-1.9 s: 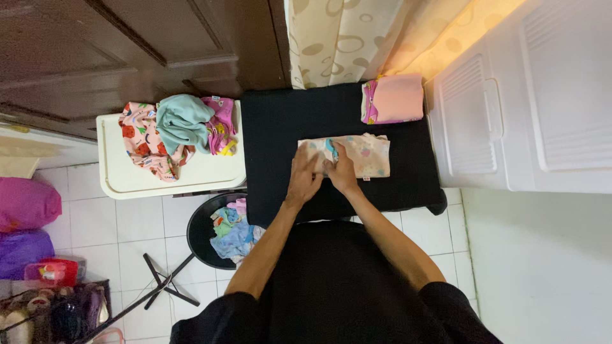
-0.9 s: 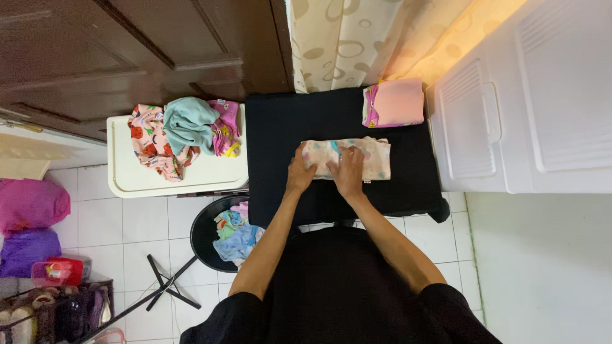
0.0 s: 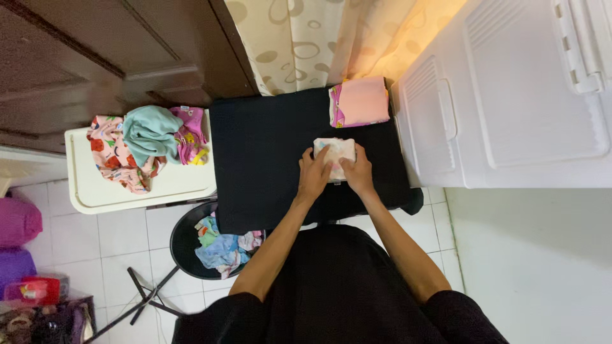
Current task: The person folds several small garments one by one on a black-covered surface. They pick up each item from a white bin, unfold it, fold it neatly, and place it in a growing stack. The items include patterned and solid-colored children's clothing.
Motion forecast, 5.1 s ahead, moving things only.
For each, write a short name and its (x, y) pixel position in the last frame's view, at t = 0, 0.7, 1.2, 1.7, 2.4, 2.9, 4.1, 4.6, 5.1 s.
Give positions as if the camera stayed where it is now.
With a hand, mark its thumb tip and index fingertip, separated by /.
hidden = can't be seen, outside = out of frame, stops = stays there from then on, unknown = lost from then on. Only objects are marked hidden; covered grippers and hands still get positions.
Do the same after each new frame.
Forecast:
cream pastel-patterned garment: (335, 158) (336, 165) (310, 155) (295, 117) (297, 104) (297, 101) (290, 102) stops
mint green ribbed pants: (151, 134) (151, 134) (151, 134) (151, 134) (151, 134) (151, 134) (138, 134) (84, 131) (39, 109)
left hand: (330, 163)/(326, 147) (340, 158)/(334, 152) (307, 159)/(285, 144) (280, 104)/(275, 106) (277, 87)/(272, 87) (294, 109)/(288, 92) (143, 144)/(133, 149) (66, 133)/(68, 132) outside
right hand: (342, 159)/(352, 143) (347, 157)/(350, 136) (322, 147)/(327, 137) (306, 102)/(313, 88) (309, 91)/(312, 81) (297, 112)/(300, 90) (159, 152)/(148, 139) (115, 130)/(90, 107) (116, 122)/(118, 115)

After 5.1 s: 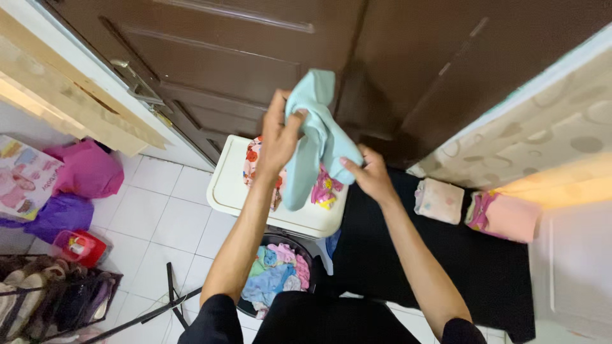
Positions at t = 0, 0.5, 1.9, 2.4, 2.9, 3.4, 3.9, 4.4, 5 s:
mint green ribbed pants: (314, 136) (442, 184) (581, 304) (601, 308) (578, 290) (559, 269) (538, 257) (537, 274) (550, 294)
left hand: (300, 111)/(301, 107) (376, 115)/(370, 106) (527, 267)/(526, 239) (518, 279)/(503, 263) (515, 237)/(502, 232) (514, 226)/(507, 210) (497, 217)/(492, 211) (537, 263)/(535, 233) (552, 267)/(550, 256)
right hand: (340, 162)/(341, 156) (483, 172)/(486, 157) (611, 294)/outside outside outside (601, 245)/outside (578, 229)/(597, 242) (545, 255)/(560, 249) (533, 274)/(555, 255)

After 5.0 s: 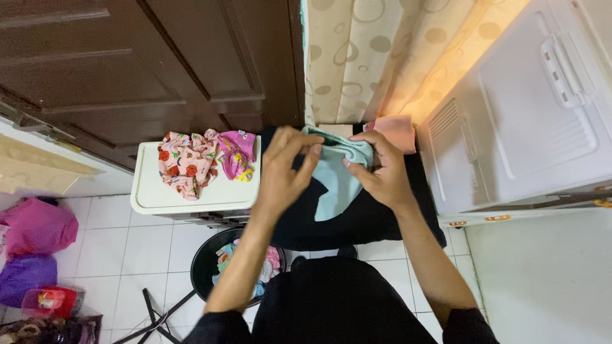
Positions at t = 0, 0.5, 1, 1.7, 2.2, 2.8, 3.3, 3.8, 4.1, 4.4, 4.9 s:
mint green ribbed pants: (338, 170) (354, 166) (353, 170) (344, 173) (344, 176) (343, 175) (354, 172) (348, 153) (360, 166) (360, 169) (296, 170)
left hand: (319, 146)/(320, 138) (321, 173)/(331, 162) (331, 163)/(326, 158) (328, 155)/(319, 149) (330, 176)/(328, 150) (329, 155)/(320, 141) (331, 168)/(335, 145) (347, 140)/(333, 78) (362, 158)/(355, 116) (362, 138)/(361, 118) (266, 133)/(272, 113)
right hand: (346, 162)/(351, 139) (352, 162)/(350, 133) (364, 152)/(357, 130) (365, 163)/(374, 156) (358, 166)/(356, 149) (349, 178)/(360, 156) (361, 169)/(370, 151) (367, 136)/(389, 109) (360, 136)/(392, 107) (364, 154)/(392, 116) (365, 211)/(364, 204)

